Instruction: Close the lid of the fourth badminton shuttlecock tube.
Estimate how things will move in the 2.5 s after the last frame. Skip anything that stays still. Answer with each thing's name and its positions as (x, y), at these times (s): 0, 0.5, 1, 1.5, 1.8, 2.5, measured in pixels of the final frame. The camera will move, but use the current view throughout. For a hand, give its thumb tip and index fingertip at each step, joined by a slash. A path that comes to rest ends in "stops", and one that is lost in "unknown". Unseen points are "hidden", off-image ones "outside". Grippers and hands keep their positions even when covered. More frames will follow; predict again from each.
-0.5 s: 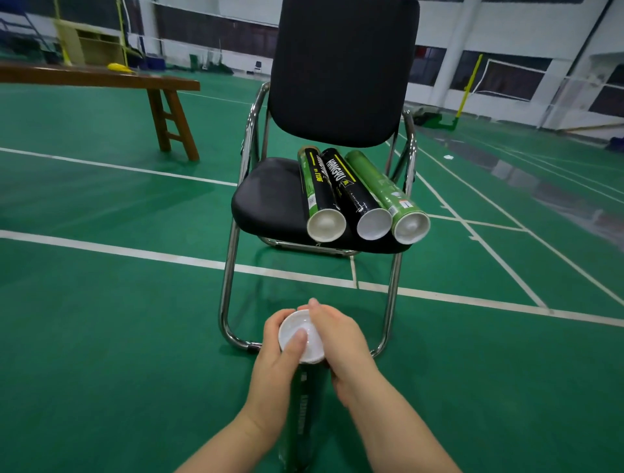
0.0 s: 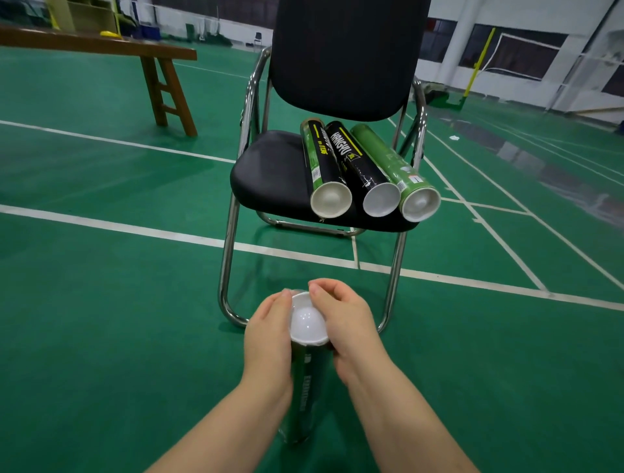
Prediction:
green shuttlecock tube with white lid: (303, 376) (308, 378) (319, 396) (303, 413) (252, 310) (289, 73)
left hand: (292, 294)/(305, 294) (301, 283)/(313, 292) (333, 300)/(316, 315) (348, 407)/(339, 344) (301, 303)/(290, 219) (330, 146)/(326, 50)
right hand: (308, 287)/(306, 285) (315, 288)/(308, 307) (321, 324)/(325, 342) (268, 460)/(265, 383) (200, 374)/(219, 232) (269, 160)/(287, 65)

